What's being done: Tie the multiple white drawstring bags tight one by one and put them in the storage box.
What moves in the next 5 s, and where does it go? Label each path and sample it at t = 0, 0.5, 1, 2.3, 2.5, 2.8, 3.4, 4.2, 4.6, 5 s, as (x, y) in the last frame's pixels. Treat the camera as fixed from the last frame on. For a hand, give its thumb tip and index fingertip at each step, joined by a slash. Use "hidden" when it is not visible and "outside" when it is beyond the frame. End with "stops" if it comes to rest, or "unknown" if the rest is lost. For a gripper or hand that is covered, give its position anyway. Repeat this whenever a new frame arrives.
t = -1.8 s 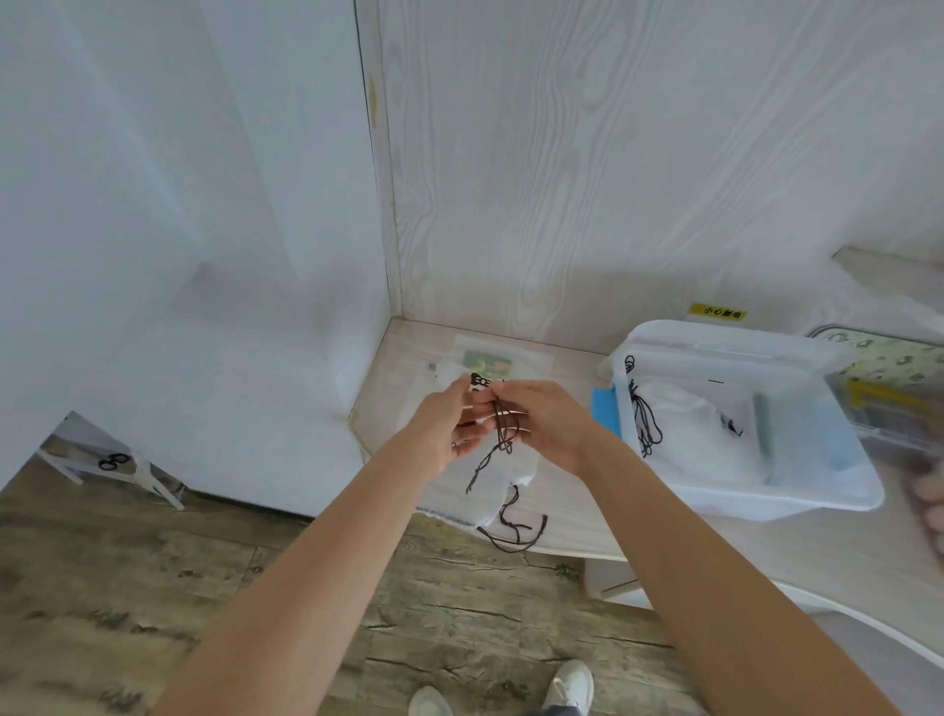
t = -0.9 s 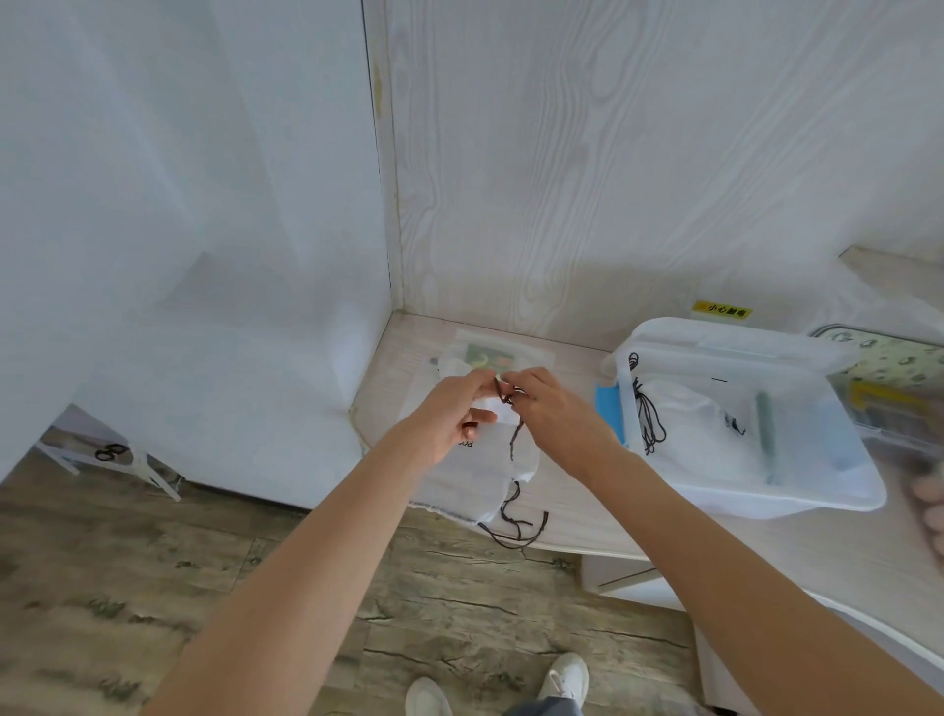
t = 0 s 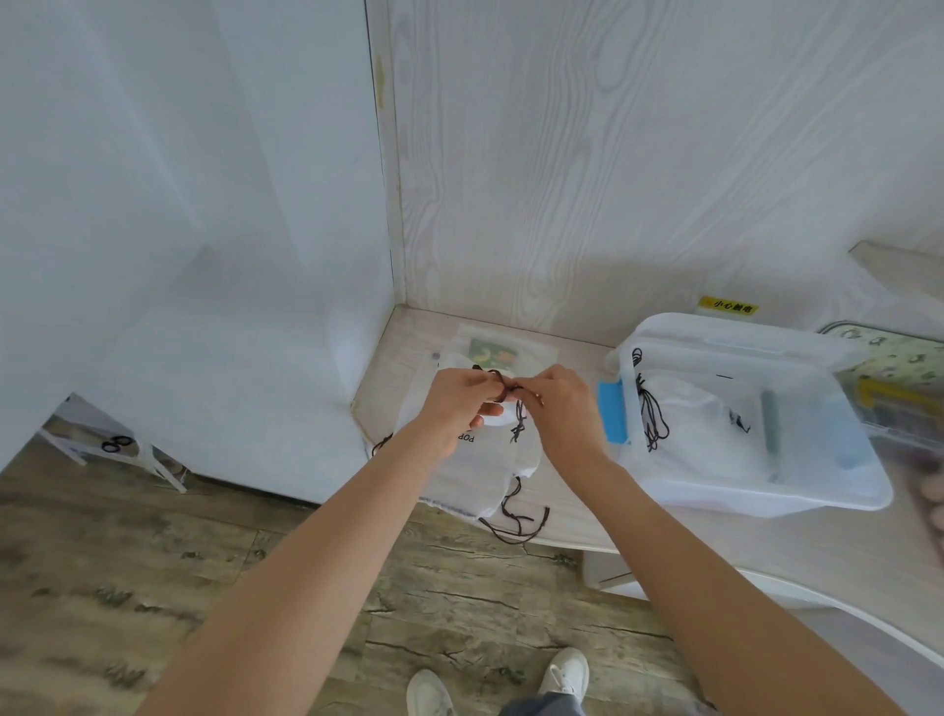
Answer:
white drawstring bag with bear print: (501, 410) (500, 409) (492, 392) (499, 399) (496, 401) (484, 403) (477, 391) (486, 394) (499, 398) (500, 401)
left hand: (503, 386)/(516, 385) (502, 389)/(506, 385) (452, 370)/(449, 359) (458, 394)/(454, 398) (474, 377)/(473, 387) (476, 357)/(481, 374) (473, 297)/(482, 315) (466, 345)/(484, 336) (489, 354)/(501, 350) (488, 368)/(492, 367)
right hand: (521, 386)/(510, 383) (523, 390)/(521, 389) (540, 378)/(541, 376) (545, 364)/(541, 366) (534, 352)/(529, 357) (506, 359)/(497, 362) (494, 364)/(480, 371) (494, 373)/(493, 358) (498, 355)/(504, 347) (513, 368)/(519, 360)

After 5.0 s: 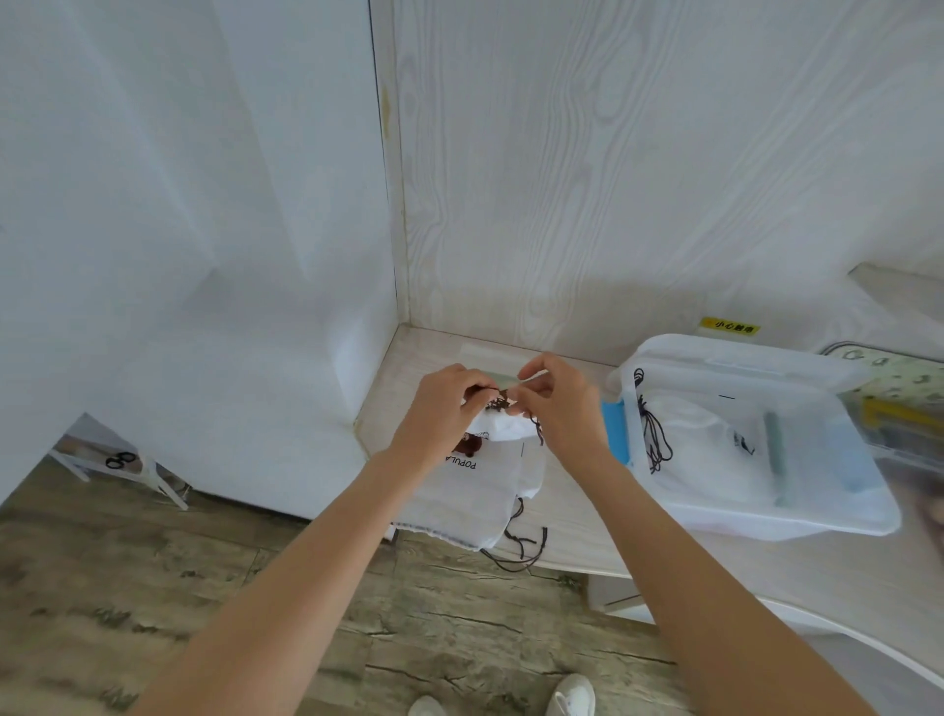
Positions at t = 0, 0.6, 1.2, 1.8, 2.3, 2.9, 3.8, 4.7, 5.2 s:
white drawstring bag with bear print: (501, 422) (488, 425) (494, 430) (494, 430) (490, 429) (499, 410) (607, 333) (746, 433) (719, 447)
left hand: (490, 389)/(494, 388) (491, 392)/(487, 404) (482, 396)/(492, 410) (484, 389)/(493, 404) (485, 391)/(495, 407) (443, 375)/(445, 379) (595, 229)/(591, 245) (657, 419)/(685, 368) (681, 430)/(671, 422)
right hand: (514, 390)/(521, 382) (488, 404)/(491, 395) (498, 407)/(497, 398) (504, 406)/(512, 398) (485, 411)/(490, 407) (550, 392)/(550, 398) (630, 338)/(591, 362) (818, 449)/(794, 414) (722, 440)/(776, 419)

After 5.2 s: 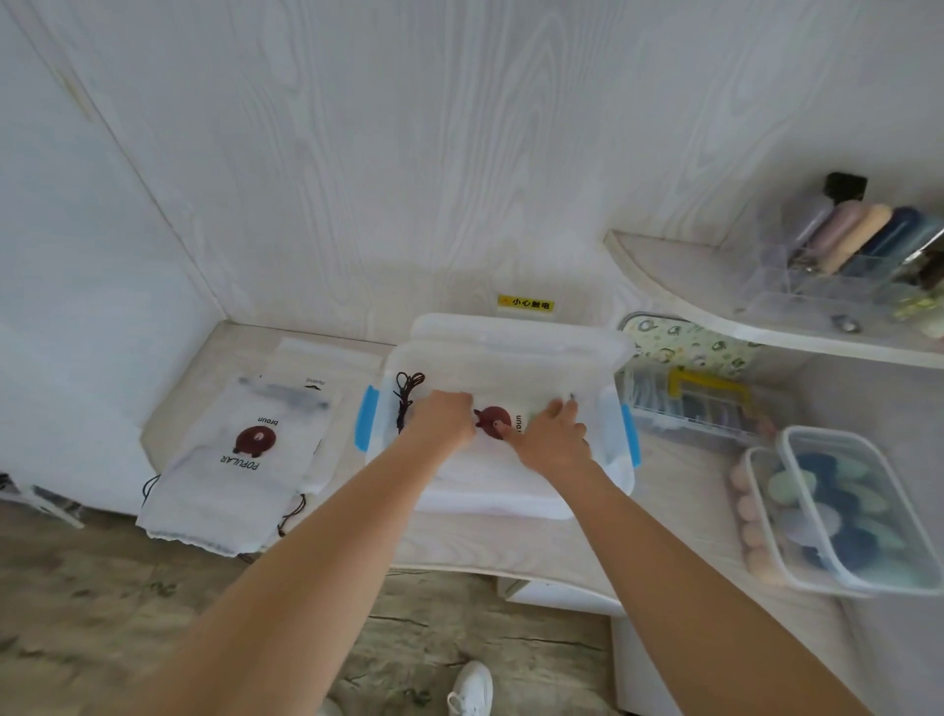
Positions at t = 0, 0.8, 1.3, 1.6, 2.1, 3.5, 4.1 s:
white drawstring bag with bear print: (243, 455) (243, 455) (246, 449) (250, 450) (230, 444) (213, 426) (223, 424)
left hand: (460, 413)/(462, 406) (269, 368)/(300, 357) (207, 509)/(212, 478) (189, 495)/(207, 485) (149, 419)/(149, 417) (129, 357)/(141, 367) (165, 416)/(137, 417)
right hand: (497, 421)/(564, 395) (312, 399)/(325, 352) (191, 547)/(241, 490) (227, 504)/(243, 500) (238, 437)/(253, 430) (220, 384)/(226, 371) (213, 407)/(231, 413)

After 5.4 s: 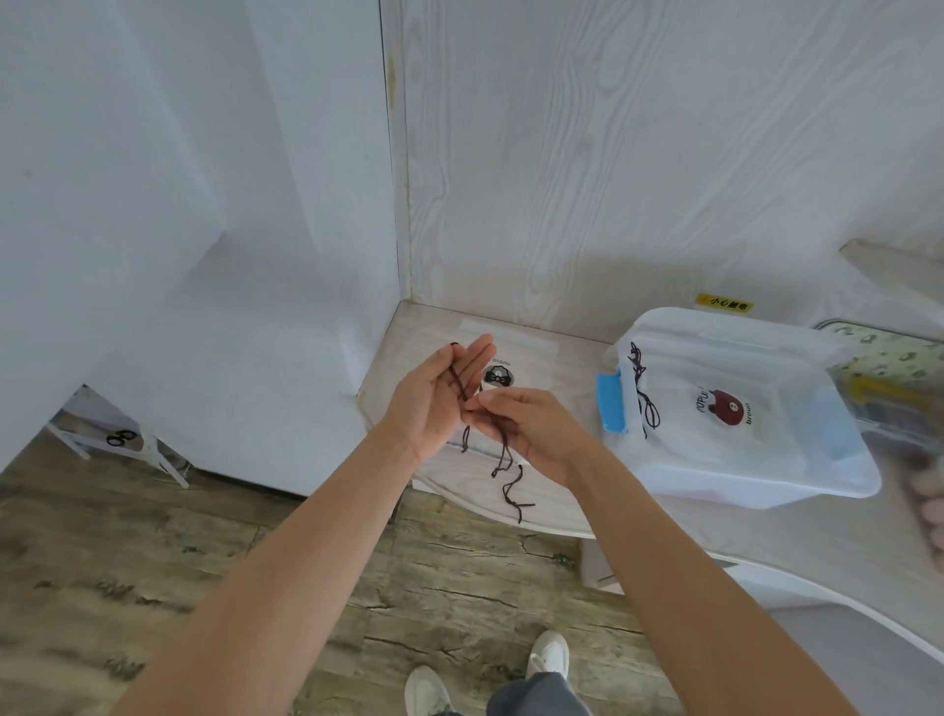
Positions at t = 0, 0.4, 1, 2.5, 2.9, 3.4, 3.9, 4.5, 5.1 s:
white drawstring bag with bear print: (475, 421) (477, 410) (454, 400) (476, 403) (484, 405) (490, 410) (494, 418) (495, 410) (483, 412)
left hand: (455, 349)/(465, 351) (462, 356)/(491, 362) (434, 374)/(458, 355) (446, 326)/(445, 343) (459, 359)/(477, 331) (455, 362)/(487, 328) (479, 362)/(476, 345) (468, 367)/(472, 363) (470, 352)/(485, 353)
right hand: (478, 400)/(464, 403) (495, 394)/(491, 396) (492, 391)/(487, 398) (502, 344)/(495, 352) (503, 332)/(493, 329) (485, 351)/(482, 344) (479, 349)/(472, 364) (486, 367)/(482, 363) (506, 357)/(506, 365)

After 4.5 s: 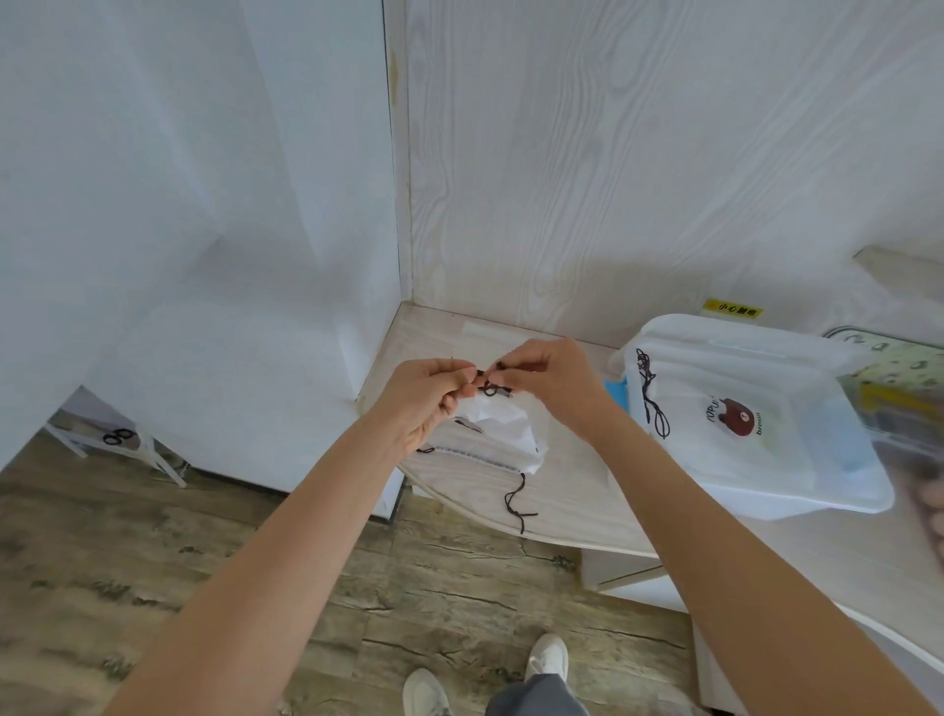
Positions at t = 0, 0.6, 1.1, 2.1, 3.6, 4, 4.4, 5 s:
white drawstring bag with bear print: (499, 421) (486, 423) (485, 411) (517, 366) (726, 427) (729, 426) (723, 422) (730, 418)
left hand: (471, 376)/(475, 371) (473, 360)/(489, 362) (446, 343)/(454, 350) (523, 305)/(505, 315) (669, 378)/(691, 354) (711, 408)/(673, 392) (703, 413)/(672, 388) (470, 386)/(481, 364)
right hand: (490, 377)/(486, 372) (510, 366)/(510, 375) (525, 363)/(522, 358) (544, 390)/(557, 368) (779, 436)/(752, 388) (755, 430)/(762, 388) (750, 413)/(754, 400) (522, 403)/(518, 372)

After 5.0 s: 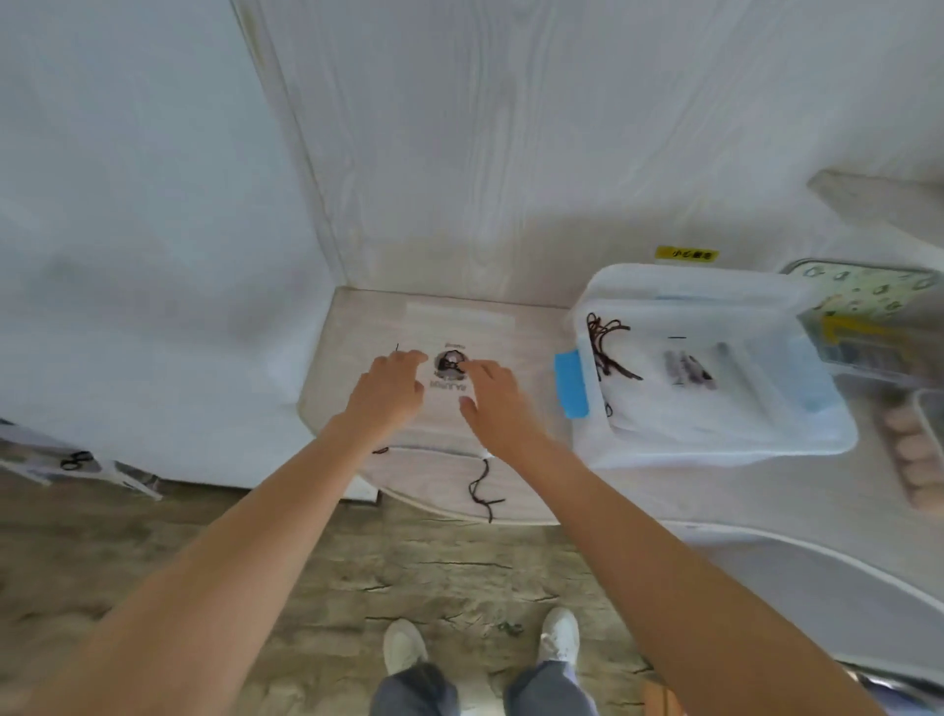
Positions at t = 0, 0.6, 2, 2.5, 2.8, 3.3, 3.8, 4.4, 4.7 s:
white drawstring bag with black logo: (444, 387) (441, 373) (446, 356) (458, 365) (452, 372) (448, 394) (460, 353) (433, 413) (448, 413)
left hand: (411, 379)/(422, 351) (399, 399)/(404, 394) (346, 325)/(347, 315) (424, 353)/(420, 357) (408, 341)/(410, 347) (431, 325)/(434, 335) (440, 309)/(466, 315) (451, 324)/(477, 366) (416, 343)/(448, 333)
right hand: (466, 392)/(460, 357) (484, 411)/(482, 414) (491, 346)/(489, 362) (510, 352)/(504, 355) (489, 363)/(496, 378) (484, 349)/(467, 350) (440, 366)/(426, 371) (463, 384)/(460, 383) (466, 378)/(465, 377)

